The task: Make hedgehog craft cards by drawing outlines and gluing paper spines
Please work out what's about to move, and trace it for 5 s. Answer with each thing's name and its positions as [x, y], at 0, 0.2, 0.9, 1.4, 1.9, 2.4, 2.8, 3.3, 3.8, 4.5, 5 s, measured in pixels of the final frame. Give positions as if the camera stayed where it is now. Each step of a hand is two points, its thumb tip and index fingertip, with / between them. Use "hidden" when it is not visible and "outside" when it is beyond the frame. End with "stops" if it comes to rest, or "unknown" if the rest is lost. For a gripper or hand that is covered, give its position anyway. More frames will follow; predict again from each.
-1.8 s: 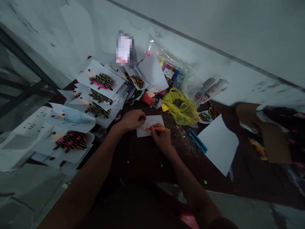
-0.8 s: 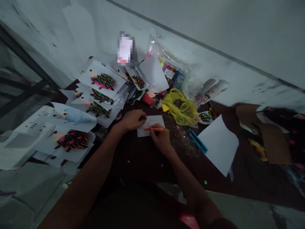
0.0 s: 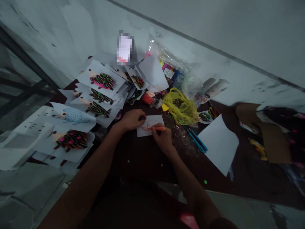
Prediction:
orange marker: [159, 128] [158, 128] [159, 128] [159, 127] [166, 125] [159, 126] [157, 126] [157, 127] [160, 126] stops
right hand: [152, 127]/[150, 130] [152, 127]/[150, 130] [153, 126]/[152, 130] [153, 125]/[151, 127] [161, 123]/[158, 124] [153, 124]/[151, 126] [152, 124]/[150, 126] [152, 125]/[149, 127] [154, 124]/[152, 126] [155, 123]/[152, 126] [156, 123]/[154, 125]

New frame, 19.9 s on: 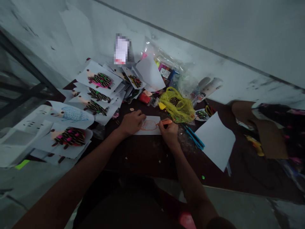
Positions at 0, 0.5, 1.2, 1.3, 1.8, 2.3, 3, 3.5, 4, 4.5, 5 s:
orange marker: [165, 123] [165, 123] [164, 123] [162, 124] [157, 125] [157, 125] [156, 126] [158, 125] [158, 125] [160, 124] [161, 124]
right hand: [160, 121]/[160, 125] [160, 121]/[160, 125] [159, 121]/[159, 126] [158, 121]/[157, 126] [152, 123]/[151, 127] [152, 123]/[150, 128] [152, 124]/[151, 128] [153, 123]/[152, 128] [153, 123]/[152, 126] [155, 123]/[154, 126] [156, 122]/[155, 126]

